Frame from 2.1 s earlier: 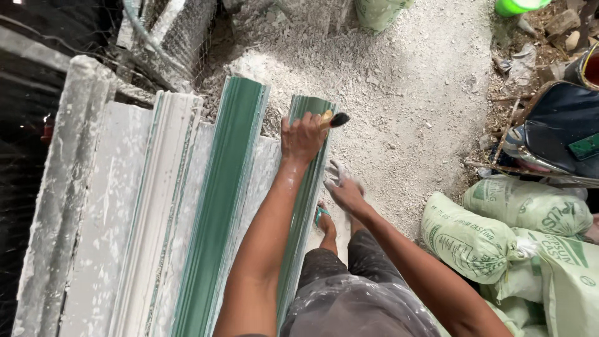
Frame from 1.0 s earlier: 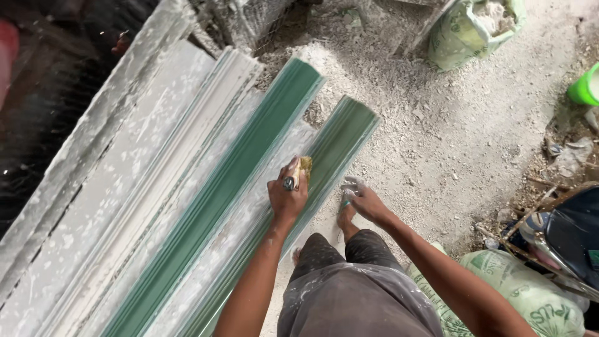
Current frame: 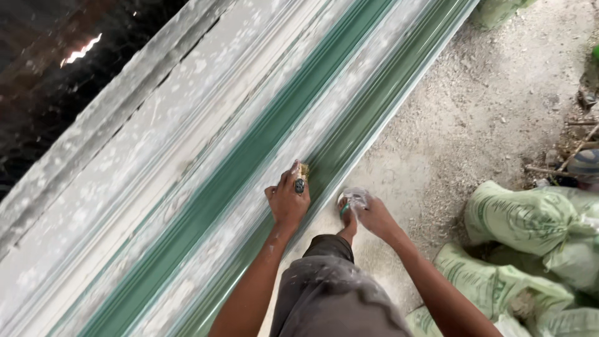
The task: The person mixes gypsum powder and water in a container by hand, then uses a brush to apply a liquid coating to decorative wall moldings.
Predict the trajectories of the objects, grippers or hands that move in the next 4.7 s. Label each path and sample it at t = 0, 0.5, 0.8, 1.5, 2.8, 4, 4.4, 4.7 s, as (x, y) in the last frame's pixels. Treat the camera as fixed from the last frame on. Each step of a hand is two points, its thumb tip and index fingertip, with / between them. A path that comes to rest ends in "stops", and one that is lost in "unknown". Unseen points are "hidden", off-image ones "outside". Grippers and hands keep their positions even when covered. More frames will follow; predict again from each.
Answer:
wide paintbrush with black-tipped wooden handle: (300, 177) (269, 255) outside outside (292, 212) outside outside outside
left hand: (305, 183)/(300, 164) (273, 260)/(264, 241) outside outside (302, 216)/(298, 209) outside outside outside
right hand: (351, 207)/(351, 199) (340, 259)/(339, 245) outside outside (402, 251)/(404, 251) outside outside outside

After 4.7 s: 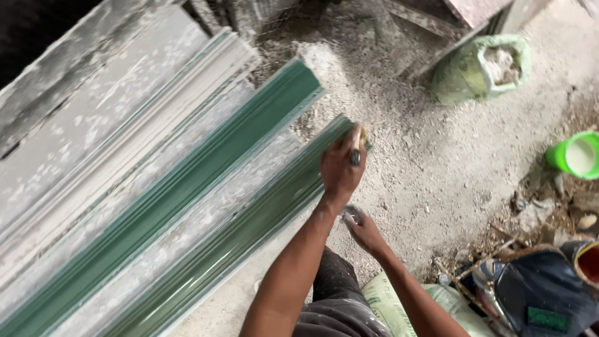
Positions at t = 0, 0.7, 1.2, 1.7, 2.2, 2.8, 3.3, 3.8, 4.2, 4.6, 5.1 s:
wide paintbrush with black-tipped wooden handle: (358, 144) (121, 316) outside outside outside outside outside outside outside outside outside
left hand: (364, 145)/(360, 129) (132, 321)/(118, 312) outside outside outside outside outside outside outside outside outside
right hand: (343, 222)/(339, 212) (189, 330)/(189, 322) outside outside outside outside outside outside outside outside outside

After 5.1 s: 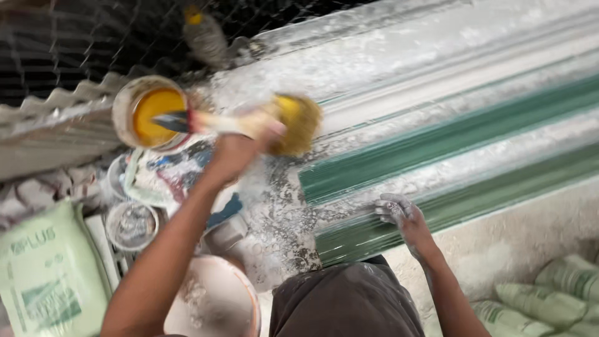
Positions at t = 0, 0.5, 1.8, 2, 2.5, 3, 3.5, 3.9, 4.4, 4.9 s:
wide paintbrush with black-tipped wooden handle: (251, 124) (375, 184) (509, 131) (551, 112) outside outside outside outside outside outside
left hand: (278, 135)/(274, 123) (370, 197)/(379, 185) (507, 139)/(502, 136) (558, 120)/(545, 114) outside outside outside outside outside outside
right hand: (393, 209)/(384, 200) (430, 229)/(421, 219) (560, 210)/(546, 201) outside outside outside outside outside outside outside

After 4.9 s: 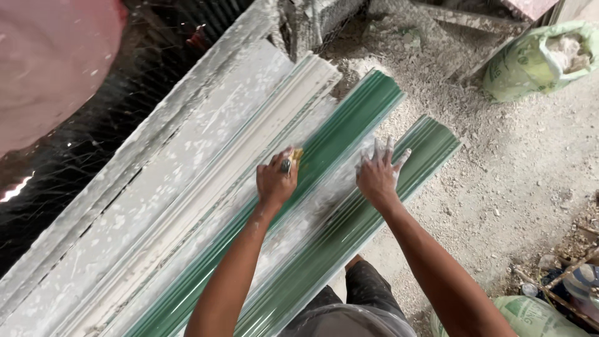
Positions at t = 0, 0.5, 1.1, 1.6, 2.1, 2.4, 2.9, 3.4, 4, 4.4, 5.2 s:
wide paintbrush with black-tipped wooden handle: (291, 161) (206, 266) outside outside outside outside outside outside (179, 313) (249, 248) (401, 86)
left hand: (296, 165)/(296, 152) (209, 269)/(208, 257) outside outside outside outside outside outside (185, 319)/(177, 306) (253, 253)/(242, 240) (406, 91)/(392, 82)
right hand: (358, 174)/(364, 161) (287, 287)/(293, 267) outside outside outside outside outside outside outside (304, 271)/(302, 257) (429, 139)/(424, 130)

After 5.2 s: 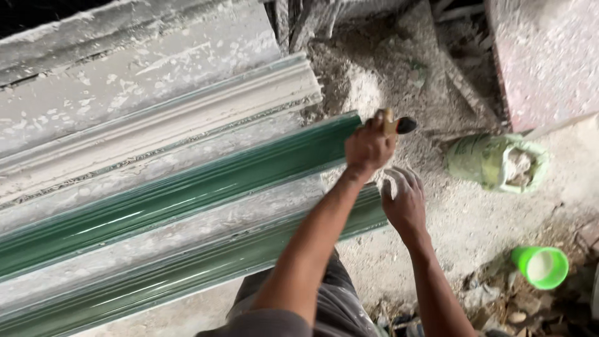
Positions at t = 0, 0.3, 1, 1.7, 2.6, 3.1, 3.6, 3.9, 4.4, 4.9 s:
wide paintbrush with black-tipped wooden handle: (393, 124) (350, 165) outside outside outside outside outside outside outside outside
left hand: (394, 132)/(387, 114) (369, 170)/(368, 150) outside outside outside outside outside outside outside outside
right hand: (387, 186)/(388, 175) (388, 189)/(388, 179) outside/(30, 332) outside outside outside outside outside outside outside

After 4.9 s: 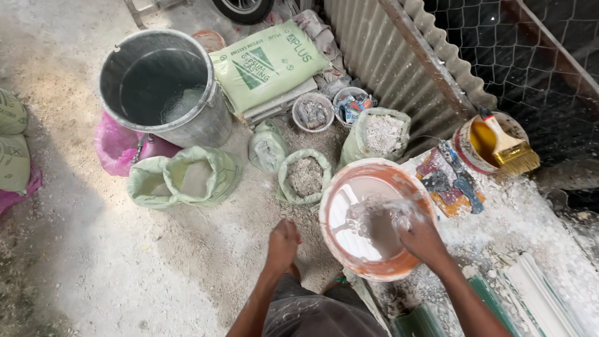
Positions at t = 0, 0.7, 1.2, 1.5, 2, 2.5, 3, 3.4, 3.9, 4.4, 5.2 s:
left hand: (293, 229)/(301, 237) (326, 233)/(321, 219) (328, 235)/(323, 220) (326, 234)/(321, 218) (331, 231)/(323, 217) (330, 232)/(319, 217) stops
right hand: (398, 231)/(395, 220) (391, 212)/(397, 211) (373, 190)/(371, 198) (367, 191)/(363, 194) (360, 206)/(364, 204) (361, 249)/(367, 248) (347, 223)/(351, 224) (350, 219)/(348, 219) (351, 221)/(349, 221) (359, 215)/(369, 202) (361, 207)/(360, 207)

